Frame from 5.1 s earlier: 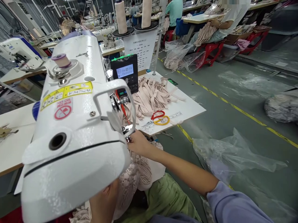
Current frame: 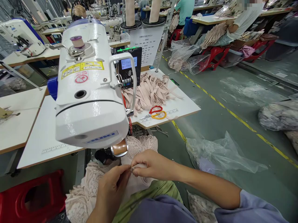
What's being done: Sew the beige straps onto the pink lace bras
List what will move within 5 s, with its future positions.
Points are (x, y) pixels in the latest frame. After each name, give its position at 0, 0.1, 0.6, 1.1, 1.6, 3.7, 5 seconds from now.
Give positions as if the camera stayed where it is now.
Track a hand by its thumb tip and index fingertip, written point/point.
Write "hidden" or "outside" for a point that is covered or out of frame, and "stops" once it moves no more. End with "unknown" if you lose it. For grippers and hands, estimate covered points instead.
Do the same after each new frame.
pink lace bra: (136, 183) (136, 183) (135, 175) (132, 165) (123, 165) (141, 154) (114, 184)
left hand: (128, 171)/(131, 167) (129, 170)/(133, 168) (122, 161)/(123, 161) (112, 159)/(118, 150) (106, 158)/(119, 150) (125, 157)/(120, 148) (99, 173)/(101, 173)
right hand: (135, 172)/(131, 174) (135, 172)/(132, 175) (129, 157)/(128, 160) (123, 147)/(123, 147) (126, 148)/(120, 147) (128, 138)/(119, 134) (107, 168)/(109, 168)

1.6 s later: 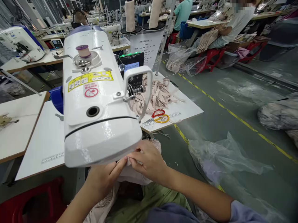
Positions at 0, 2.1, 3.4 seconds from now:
pink lace bra: (130, 175) (148, 163) (121, 196)
left hand: (112, 168)/(125, 159) (131, 166)/(126, 156) (104, 183)/(106, 184)
right hand: (132, 156)/(126, 155) (133, 145)/(124, 142) (112, 178)/(114, 178)

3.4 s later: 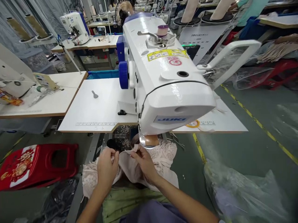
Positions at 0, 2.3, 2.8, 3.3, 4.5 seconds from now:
pink lace bra: (135, 168) hidden hidden (150, 178) (158, 173)
red and yellow scissors: (192, 125) hidden hidden (223, 83) (171, 172)
beige strap: hidden hidden hidden (190, 126) (202, 125)
left hand: (123, 153)/(123, 155) (146, 163)/(149, 170) (146, 167)/(150, 169) (141, 156)/(143, 163) (148, 154)/(148, 163)

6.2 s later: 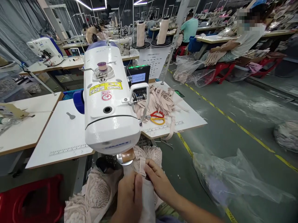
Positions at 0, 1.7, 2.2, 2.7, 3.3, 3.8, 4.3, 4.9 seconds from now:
pink lace bra: (147, 195) (141, 166) (140, 172) (143, 171) (141, 172) (144, 209) (147, 199) (149, 202)
beige strap: (142, 167) hidden hidden hidden hidden (156, 184) (166, 198) (166, 201)
left hand: (138, 174)/(140, 187) (122, 164)/(123, 156) (120, 166)/(122, 161) (127, 164)/(130, 161) (124, 168)/(126, 161) (139, 193)/(137, 183) (131, 192)/(134, 192) (133, 217)/(139, 220)

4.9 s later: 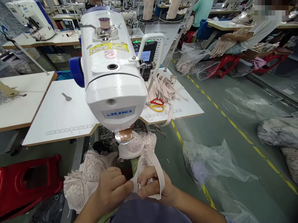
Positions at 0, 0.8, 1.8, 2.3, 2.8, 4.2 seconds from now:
pink lace bra: (143, 172) (144, 169) (149, 172) (157, 180) (148, 173) (144, 178)
beige strap: (169, 115) (169, 115) (169, 115) (169, 115) (168, 119) (178, 72)
right hand: (141, 199)/(139, 196) (141, 198)/(140, 194) (162, 166)/(160, 158) (163, 184)/(159, 182) (162, 122)/(160, 126) (177, 70)/(172, 78)

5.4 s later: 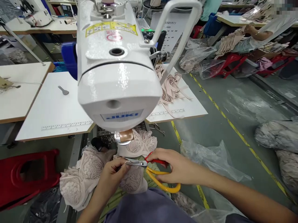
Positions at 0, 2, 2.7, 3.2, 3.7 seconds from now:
pink lace bra: (133, 180) hidden hidden (147, 181) (140, 181)
red and yellow scissors: (155, 170) (153, 106) stops
beige strap: hidden (167, 79) (169, 83) (148, 156) (149, 146)
right hand: (157, 177)/(146, 162) (163, 80)/(165, 79) (167, 72)/(163, 76) (150, 134)/(150, 136) (147, 148)/(144, 151)

